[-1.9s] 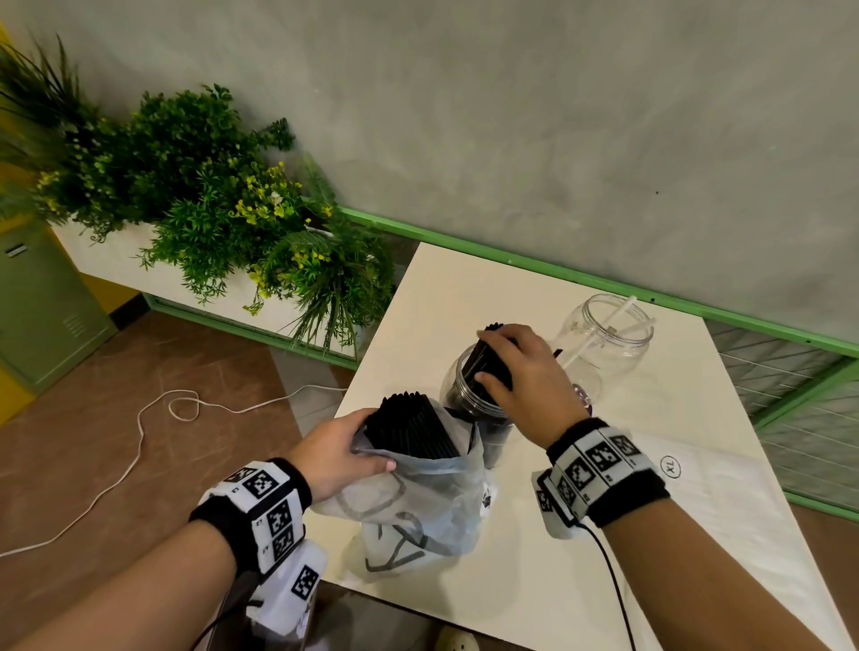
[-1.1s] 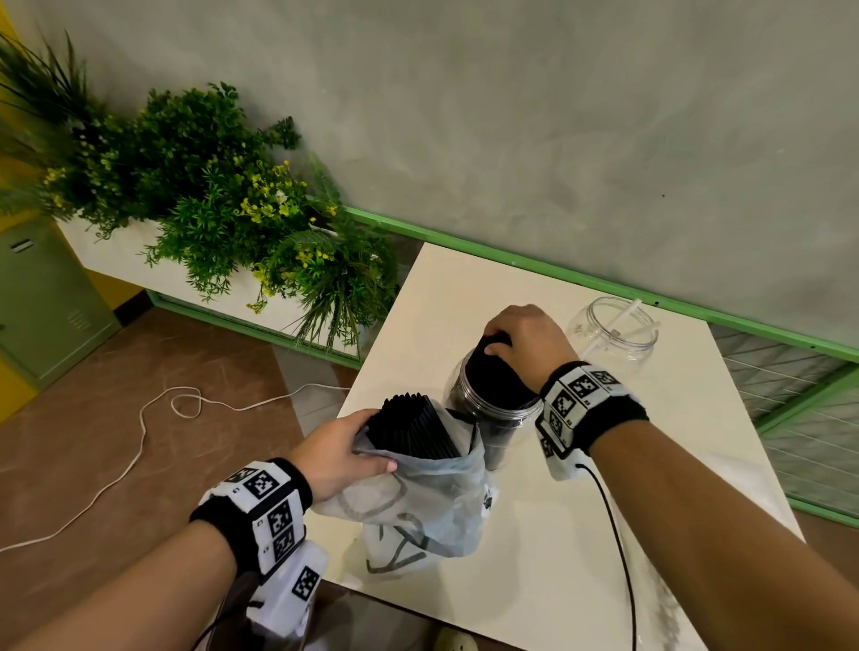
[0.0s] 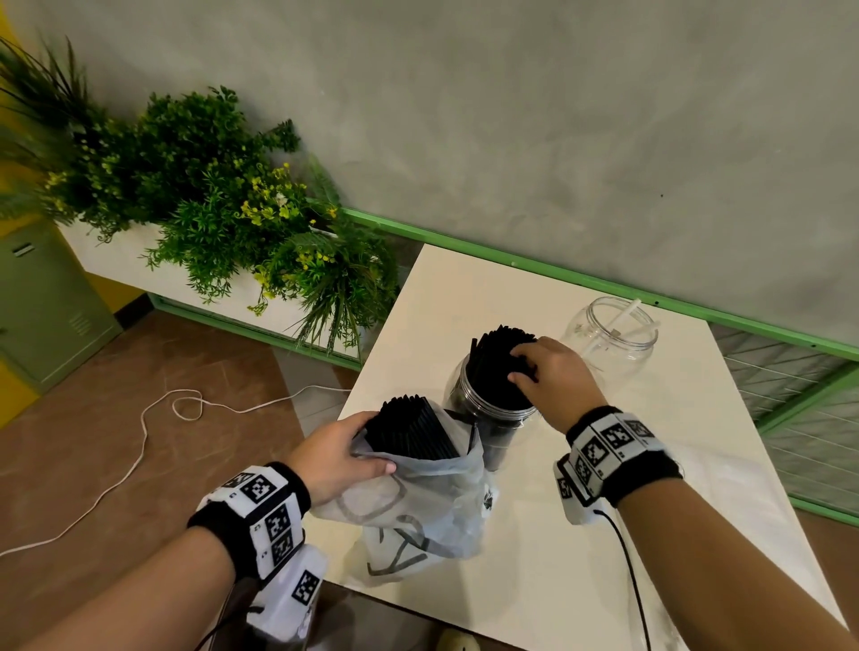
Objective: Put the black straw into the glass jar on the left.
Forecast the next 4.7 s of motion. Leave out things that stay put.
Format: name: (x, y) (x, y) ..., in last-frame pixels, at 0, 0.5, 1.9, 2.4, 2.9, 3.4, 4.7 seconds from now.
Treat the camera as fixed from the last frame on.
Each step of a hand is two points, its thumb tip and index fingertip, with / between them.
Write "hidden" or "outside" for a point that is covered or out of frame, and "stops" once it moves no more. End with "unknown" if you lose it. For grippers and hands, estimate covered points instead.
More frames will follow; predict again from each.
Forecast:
right hand: (514, 376)/(513, 353) (480, 383)/(472, 336) (503, 383)/(516, 330) (466, 354)/(474, 321) (482, 337)/(487, 325) (493, 327)/(485, 325) (472, 340)/(490, 320)

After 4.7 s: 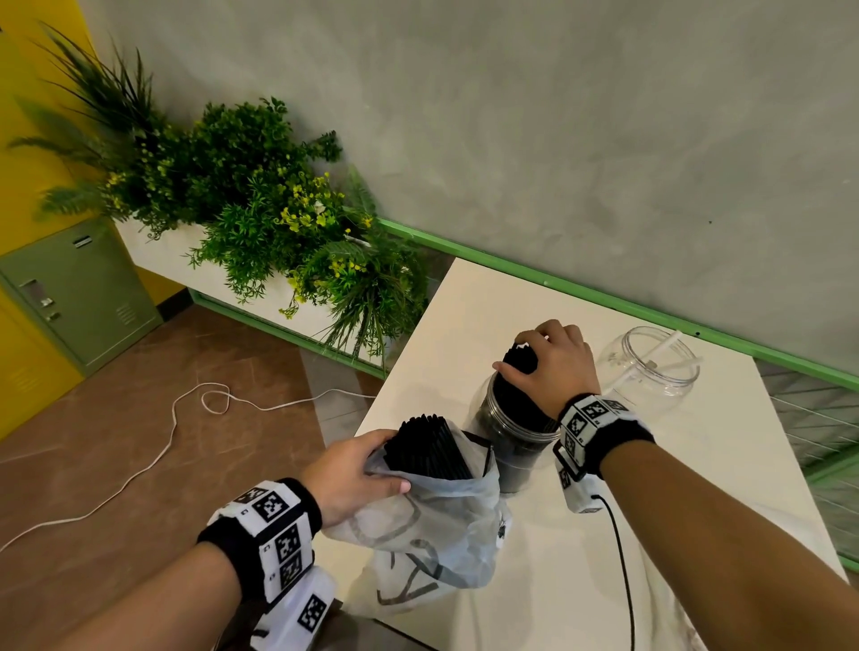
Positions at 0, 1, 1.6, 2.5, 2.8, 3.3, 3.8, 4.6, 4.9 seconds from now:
translucent plastic bag: (434, 528) (429, 529) (424, 541) (437, 535) (442, 535) (448, 536) (448, 539) stops
bundle of black straws: hidden hidden (454, 450) (512, 421) (531, 399) (556, 386) (603, 358) (574, 377) (549, 379)
left hand: (409, 479)/(407, 429) (406, 484)/(409, 432) (411, 492)/(421, 447) (421, 483)/(424, 442) (421, 484)/(421, 438) (422, 487)/(418, 441) (420, 490)/(419, 446) stops
right hand: (500, 364)/(519, 343) (498, 359)/(510, 326) (427, 487)/(455, 437) (504, 373)/(522, 347) (550, 339)/(569, 304) (590, 321)/(618, 285) (660, 308)/(702, 282) (586, 333)/(599, 307) (549, 339)/(551, 316)

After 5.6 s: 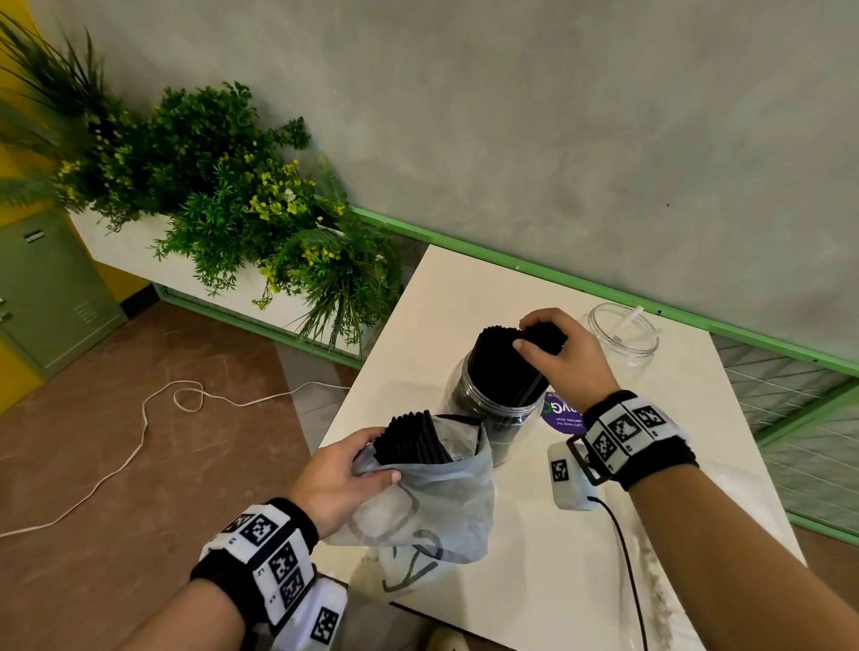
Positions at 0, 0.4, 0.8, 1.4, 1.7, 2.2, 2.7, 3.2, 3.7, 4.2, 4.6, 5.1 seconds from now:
right hand: (518, 344)/(521, 325) (477, 385)/(468, 359) (484, 377)/(481, 376) (528, 345)/(513, 342) (485, 394)/(482, 379) (516, 410)/(506, 403) (527, 348)/(516, 346) (489, 411)/(477, 399) (521, 346)/(516, 341) (502, 380)/(501, 338) (501, 382)/(495, 362) (511, 358)/(509, 360)

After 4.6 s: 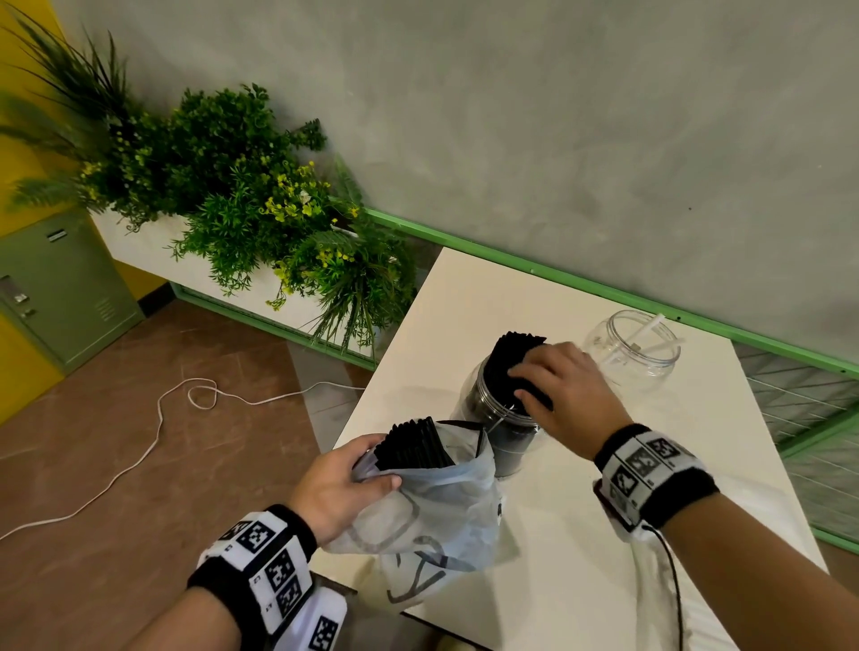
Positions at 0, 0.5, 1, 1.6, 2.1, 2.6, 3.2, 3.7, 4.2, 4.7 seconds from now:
right hand: (518, 392)/(512, 371) (529, 367)/(526, 369) (537, 379)/(550, 339) (489, 367)/(499, 332) (511, 338)/(518, 305) (505, 366)/(507, 333) (499, 335)/(506, 333) (498, 339)/(501, 340) (500, 344)/(499, 338) (505, 354)/(512, 327)

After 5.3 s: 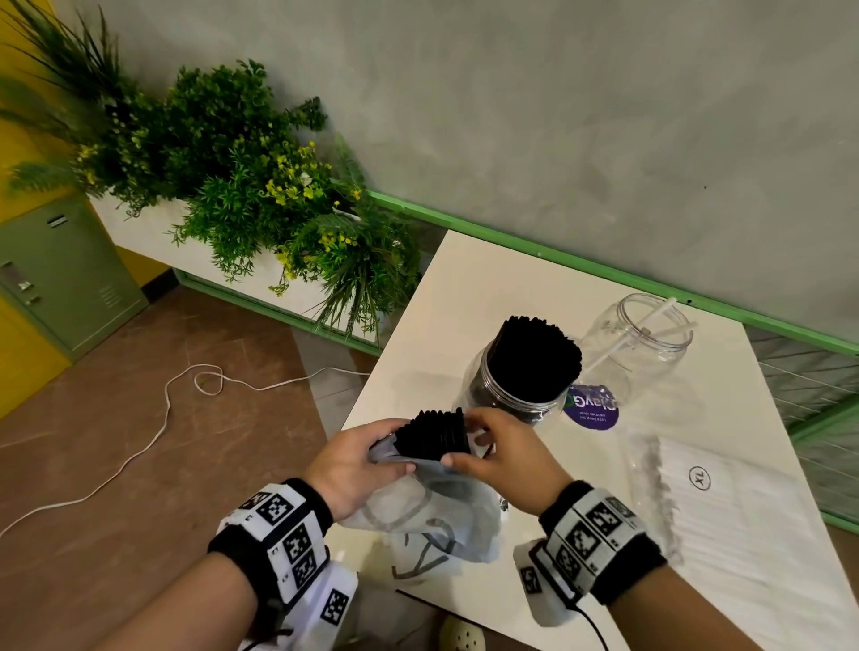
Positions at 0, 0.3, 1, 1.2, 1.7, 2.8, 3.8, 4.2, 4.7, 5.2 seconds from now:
translucent plastic bag: (434, 514) (435, 527) (438, 524) (440, 525) (444, 522) (442, 519) (448, 535) (430, 542) (481, 498) (491, 518)
bundle of black straws: hidden (456, 447) (499, 424) (512, 411) (533, 376) hidden hidden hidden hidden hidden
bundle of black straws: hidden hidden (433, 439) (435, 441) (435, 441) (448, 436) (496, 475) (508, 484) (641, 450) (653, 335)
left hand: (410, 469)/(420, 430) (418, 484)/(432, 438) (424, 471)/(424, 428) (425, 471)/(428, 430) (431, 470)/(428, 423) (433, 470)/(447, 429) (432, 518)/(462, 454) (402, 612)/(416, 552) (449, 528)/(448, 485) (446, 538)/(464, 512)
right hand: (442, 459)/(457, 416) (434, 479)/(444, 442) (474, 401)/(477, 403) (504, 368)/(512, 351) (534, 314)/(551, 286) (446, 449)/(478, 390) (468, 479)/(476, 463) (476, 496)/(479, 487) (588, 453)/(593, 446) (590, 346)/(608, 338)

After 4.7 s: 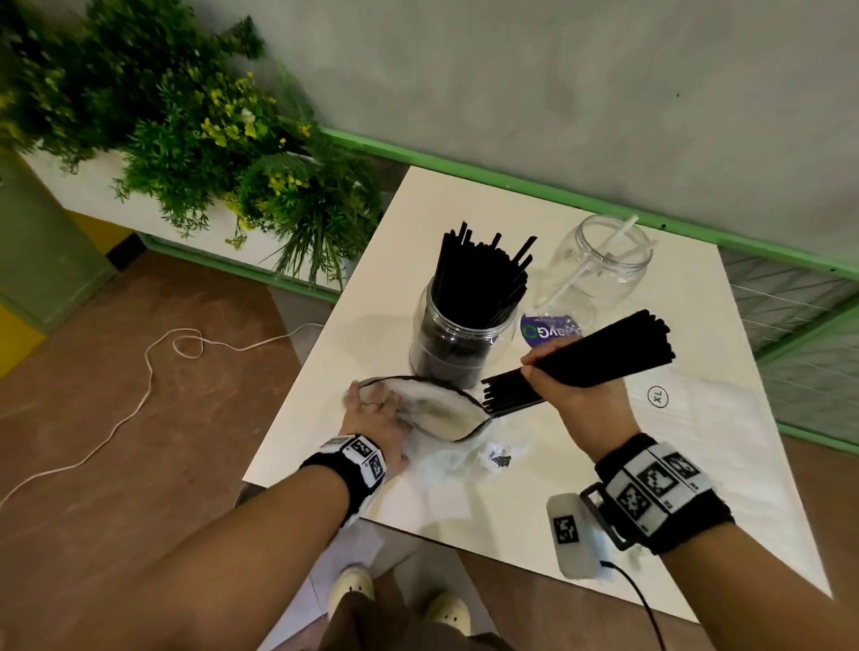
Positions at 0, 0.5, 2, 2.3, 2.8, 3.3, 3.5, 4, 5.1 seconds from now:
translucent plastic bag: (432, 427) (436, 443) (414, 419) stops
bundle of black straws: (577, 364) (579, 239) (540, 196) (586, 183) (574, 220) (566, 233) (558, 237) (527, 242) hidden
left hand: (406, 458)/(407, 419) (398, 466)/(418, 441) (418, 328)/(441, 285) (449, 313)/(427, 268) (463, 311)/(466, 215) (476, 279)/(486, 242) (480, 277)/(488, 243) (481, 274)/(484, 241) (452, 283)/(464, 254)
right hand: (527, 372)/(530, 365) (518, 258)/(531, 246) (494, 211)/(496, 212) (542, 185)/(547, 179) (528, 227)/(535, 223) (521, 233)/(524, 236) (513, 242)/(514, 243) (475, 262)/(492, 248) (491, 241)/(483, 220)

